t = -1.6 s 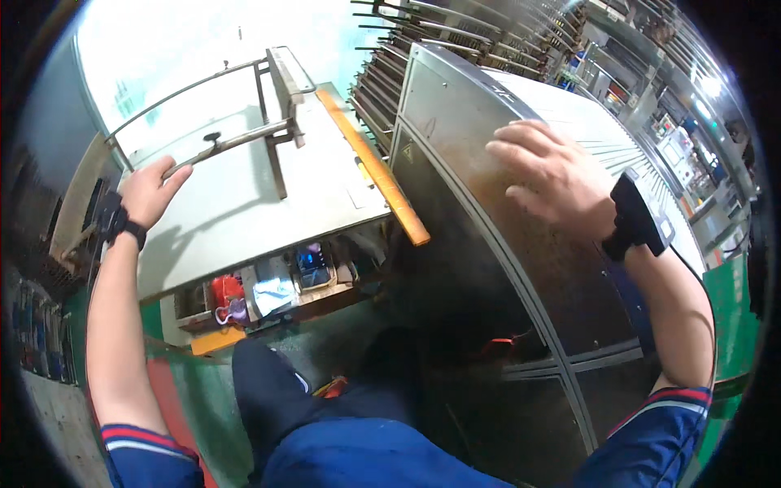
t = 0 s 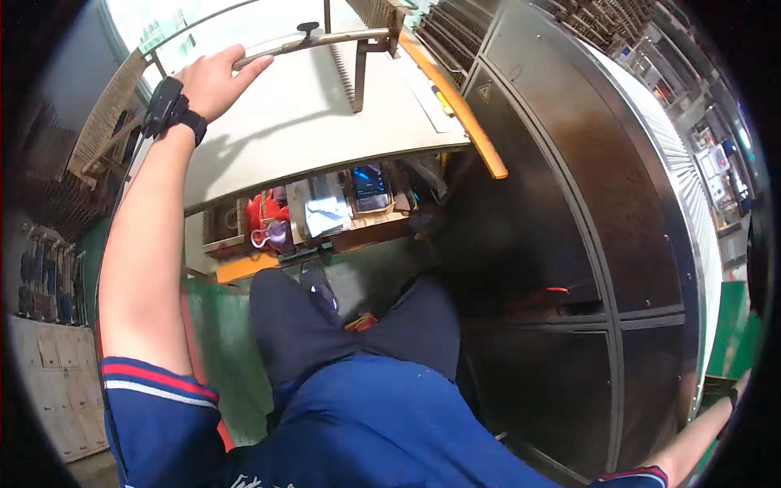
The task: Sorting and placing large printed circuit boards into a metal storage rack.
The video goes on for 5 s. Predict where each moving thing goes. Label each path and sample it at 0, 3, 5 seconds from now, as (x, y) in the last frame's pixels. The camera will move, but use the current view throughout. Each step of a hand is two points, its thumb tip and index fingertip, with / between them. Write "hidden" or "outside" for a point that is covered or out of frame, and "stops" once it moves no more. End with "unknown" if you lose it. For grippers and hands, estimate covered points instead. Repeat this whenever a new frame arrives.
left hand: (266, 63)/(236, 70) outside unknown

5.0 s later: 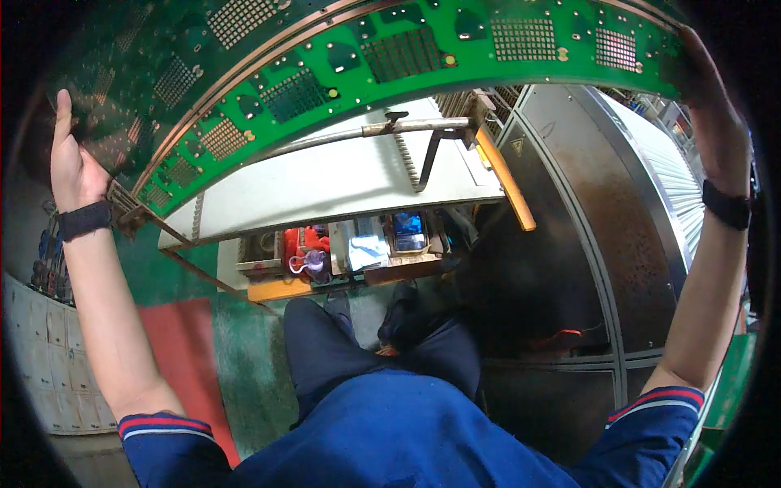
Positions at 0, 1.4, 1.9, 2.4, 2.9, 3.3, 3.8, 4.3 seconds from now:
stack of green circuit boards: (354, 43) (247, 20) (262, 1) (260, 13) (278, 18) (278, 25) (280, 24) (282, 18)

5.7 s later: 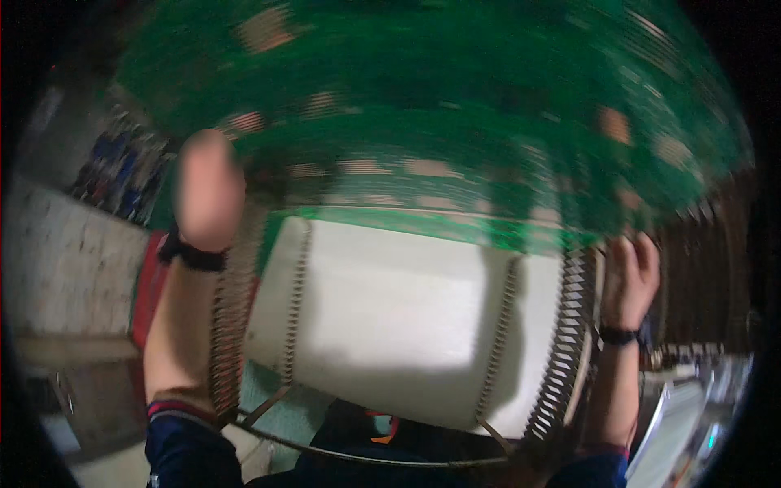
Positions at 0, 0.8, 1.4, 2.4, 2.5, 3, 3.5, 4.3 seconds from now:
slotted metal rack: (397, 335) (397, 335) (397, 335) (397, 335) (397, 335) (397, 335) (441, 302) (424, 320)
stack of green circuit boards: (427, 116) (476, 153) (370, 155) (453, 173) (451, 174) (430, 211) (478, 227) (420, 302)
left hand: (209, 151)/(219, 142) (162, 154)/(176, 141) (156, 159)/(159, 135) (69, 120)/(75, 79) (185, 128)/(189, 53) (199, 205)/(183, 170) (166, 211)/(158, 171) (135, 304)/(161, 272)
right hand: (626, 246)/(633, 233) (604, 246)/(617, 235) (640, 259)/(645, 238) (720, 217)/(740, 163) (663, 222)/(694, 165) (646, 292)/(641, 270) (658, 337)/(644, 311) (699, 272)/(695, 250)

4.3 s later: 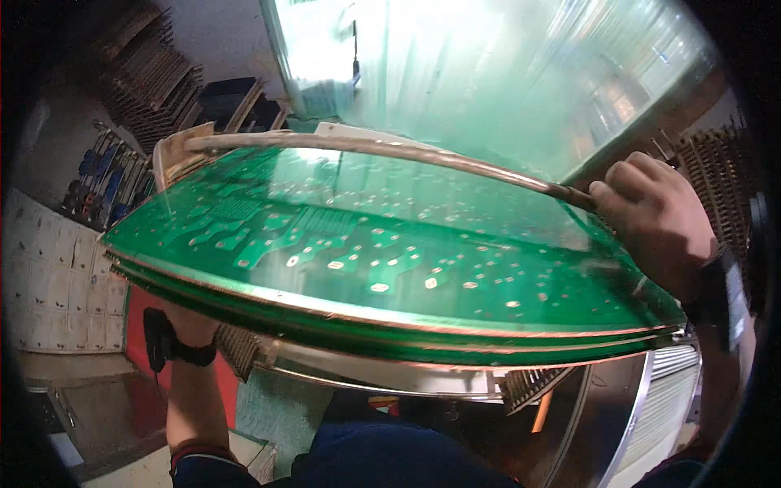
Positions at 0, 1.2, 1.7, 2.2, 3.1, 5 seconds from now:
slotted metal rack: (390, 281) (363, 296) (372, 275) (374, 260) (398, 182) (398, 182)
stack of green circuit boards: (384, 256) (351, 262) (369, 235) (417, 132) stops
left hand: (134, 295)/(160, 261) (128, 301)/(150, 263) (209, 339)/(185, 318) (179, 287)/(167, 251) (308, 426)/(298, 422) (441, 363)/(444, 354)
right hand: (612, 198)/(601, 180) (609, 196)/(598, 157) (710, 226)/(691, 196) (575, 345)/(570, 335) (424, 459)/(435, 459) (607, 445)/(629, 425)

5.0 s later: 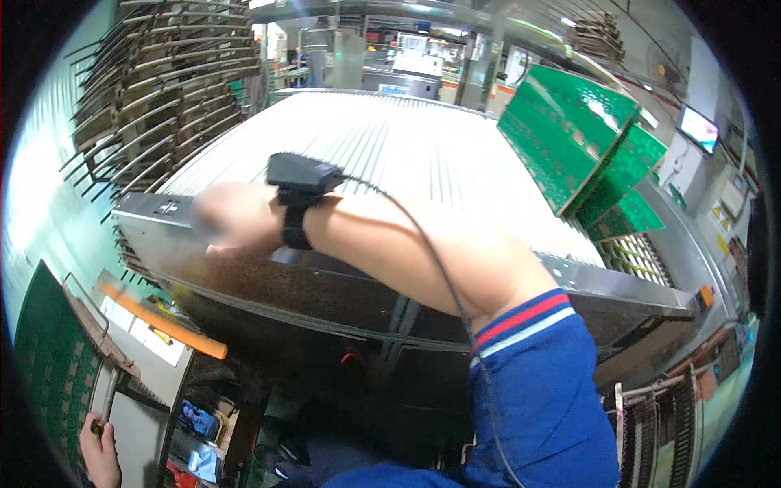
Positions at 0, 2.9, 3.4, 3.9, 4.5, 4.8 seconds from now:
stack of green circuit boards: (567, 134) hidden hidden (27, 330) hidden hidden
left hand: (103, 429)/(99, 425) outside/(107, 487) unknown

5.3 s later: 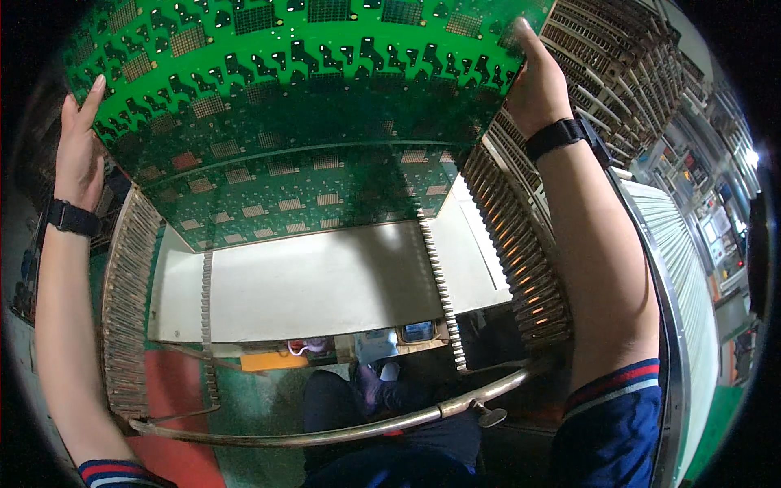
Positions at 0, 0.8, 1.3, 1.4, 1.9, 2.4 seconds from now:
stack of green circuit boards: (299, 91) (308, 167) stops
left hand: (102, 80)/(94, 78) (97, 71)/(79, 57) (370, 459)/(405, 383) (381, 442)/(404, 385) (363, 350)/(392, 328) (412, 363)/(417, 344)
right hand: (522, 26)/(496, 25) (600, 83)/(588, 82) (651, 248)/(648, 229) (648, 248)/(645, 228) (649, 260)/(650, 236) (644, 262)/(648, 239)

